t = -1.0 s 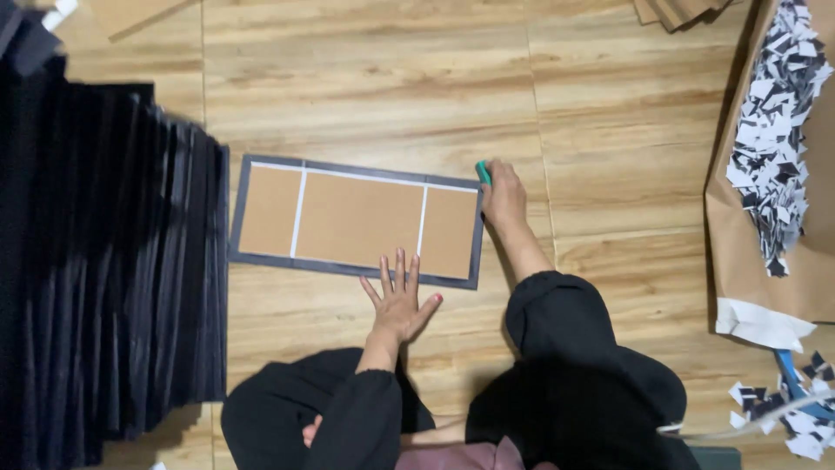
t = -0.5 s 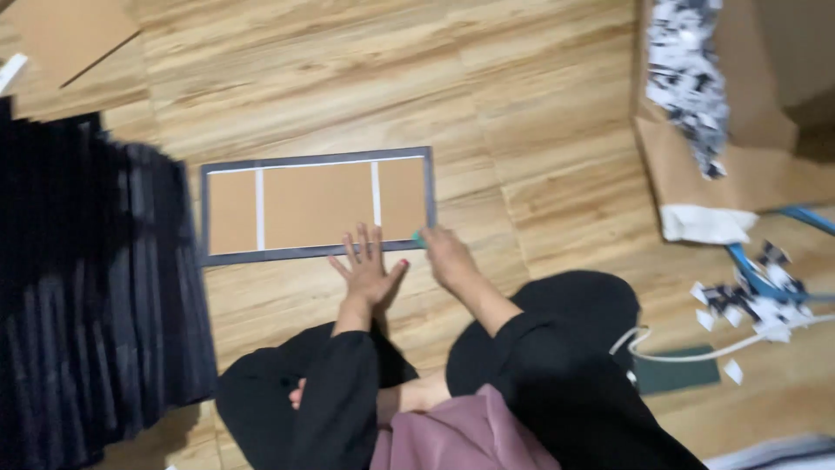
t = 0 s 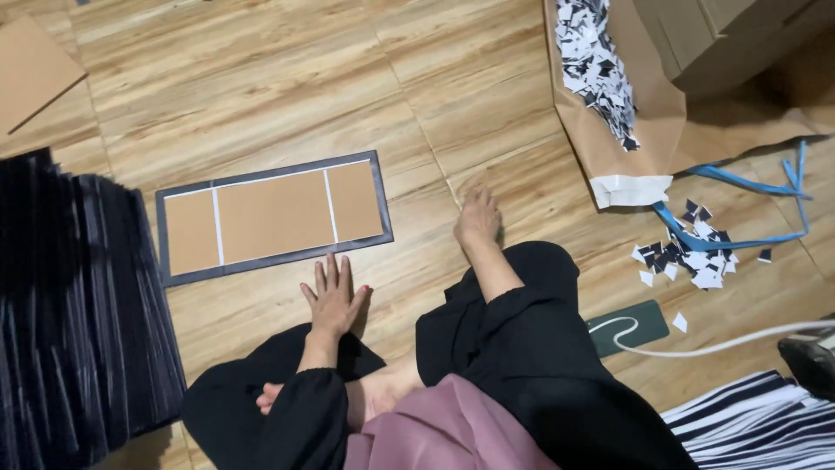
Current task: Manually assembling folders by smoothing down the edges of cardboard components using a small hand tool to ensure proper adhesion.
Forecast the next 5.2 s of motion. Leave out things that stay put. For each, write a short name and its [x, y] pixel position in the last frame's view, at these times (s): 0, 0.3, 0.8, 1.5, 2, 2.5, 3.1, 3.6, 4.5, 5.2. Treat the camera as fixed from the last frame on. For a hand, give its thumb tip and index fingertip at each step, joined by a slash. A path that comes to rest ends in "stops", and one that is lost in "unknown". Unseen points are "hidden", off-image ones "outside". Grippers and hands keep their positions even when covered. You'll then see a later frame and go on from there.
black folder with brown cardboard panels: [274, 217] [274, 217] [270, 216] [280, 209] [269, 150] [241, 177] [249, 164] [366, 221] [355, 243] [346, 243]
small green hand tool: [447, 226] [492, 221] [492, 221] [492, 221] [492, 221] [492, 221] [492, 221] [492, 221] [449, 216] [371, 303]
left hand: [366, 285]/[346, 258] [368, 285]/[348, 255] [363, 275]/[343, 246] [354, 241]/[341, 203] [161, 159]/[166, 222] [63, 168]/[83, 191] [91, 170]/[71, 151] [351, 281]/[385, 264] [384, 276]/[335, 251] [348, 204]/[328, 192]
right hand: [464, 221]/[473, 196] [399, 239]/[400, 232] [371, 239]/[380, 234] [375, 217]/[374, 227] [409, 187]/[410, 169] [399, 208]/[414, 209] [411, 191]/[405, 177] [447, 177]/[458, 168] [465, 227]/[463, 209] [375, 320]/[365, 303]

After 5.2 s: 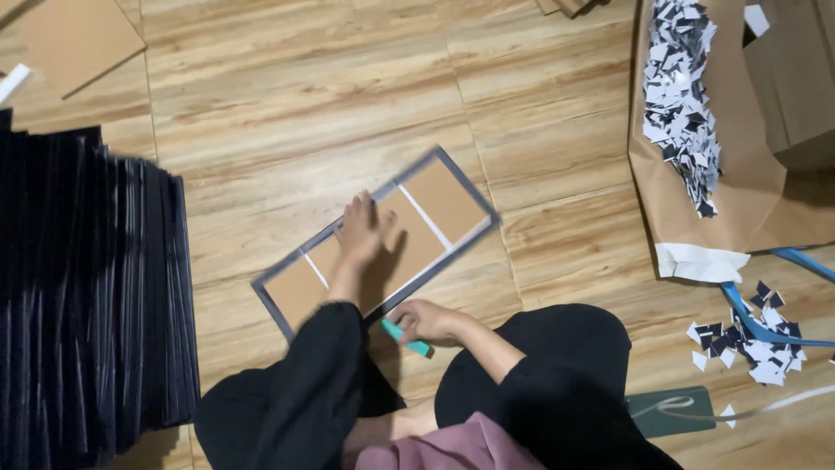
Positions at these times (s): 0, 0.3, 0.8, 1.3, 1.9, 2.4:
black folder with brown cardboard panels: [378, 248] [374, 265] [383, 262] [375, 256] stops
small green hand tool: [407, 337] [451, 251] [544, 301] [515, 216] [443, 239] [427, 180]
left hand: [390, 212]/[368, 193] [417, 297]/[390, 257] [417, 314]/[396, 259] [416, 302]/[388, 251] [410, 296]/[386, 247] [406, 297]/[384, 248]
right hand: [402, 344]/[392, 320] [445, 257]/[454, 236] [477, 209]/[522, 161] [522, 210]/[519, 206] [446, 257]/[447, 240] [445, 201]/[449, 190]

